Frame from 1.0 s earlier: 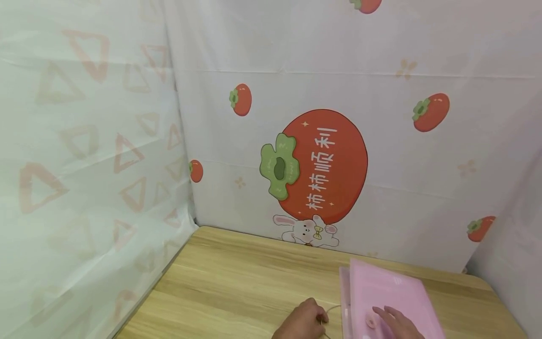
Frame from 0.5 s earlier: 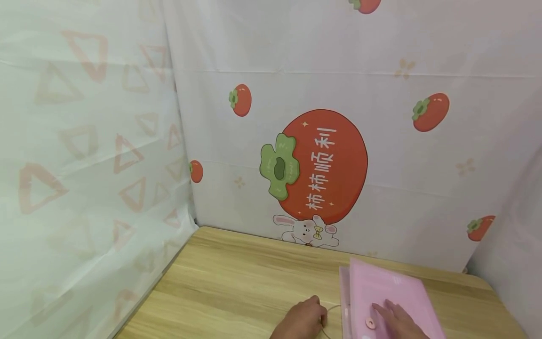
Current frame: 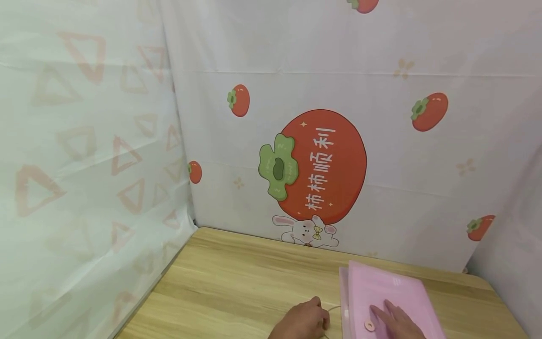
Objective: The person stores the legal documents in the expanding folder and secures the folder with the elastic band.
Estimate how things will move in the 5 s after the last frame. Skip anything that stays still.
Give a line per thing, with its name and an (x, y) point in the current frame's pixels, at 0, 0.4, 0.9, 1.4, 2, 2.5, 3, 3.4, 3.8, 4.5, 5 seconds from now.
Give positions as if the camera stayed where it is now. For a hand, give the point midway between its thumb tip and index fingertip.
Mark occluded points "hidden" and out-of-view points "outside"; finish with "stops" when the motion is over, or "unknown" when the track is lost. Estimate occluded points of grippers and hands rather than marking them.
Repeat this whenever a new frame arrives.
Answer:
thin elastic cord loop: (328, 312) (329, 311) (331, 310) (335, 317) (335, 317) (336, 313) (337, 314) (339, 317) (340, 321) (344, 324) (351, 325)
left hand: (326, 332) (328, 333) (332, 335) outside outside outside outside outside (341, 338) (345, 333) (354, 331)

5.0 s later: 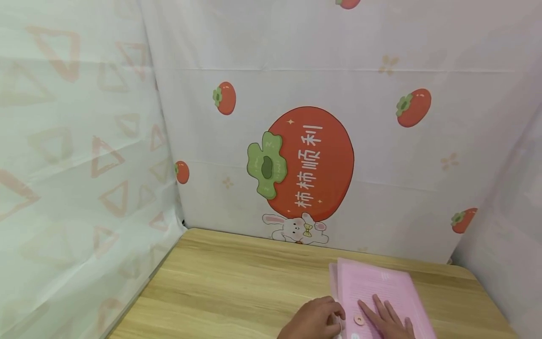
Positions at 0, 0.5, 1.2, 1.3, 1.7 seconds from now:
thin elastic cord loop: (340, 321) (345, 322) (352, 322) (352, 322) (357, 321)
left hand: (344, 327) (344, 327) (352, 329) (352, 329) (357, 328)

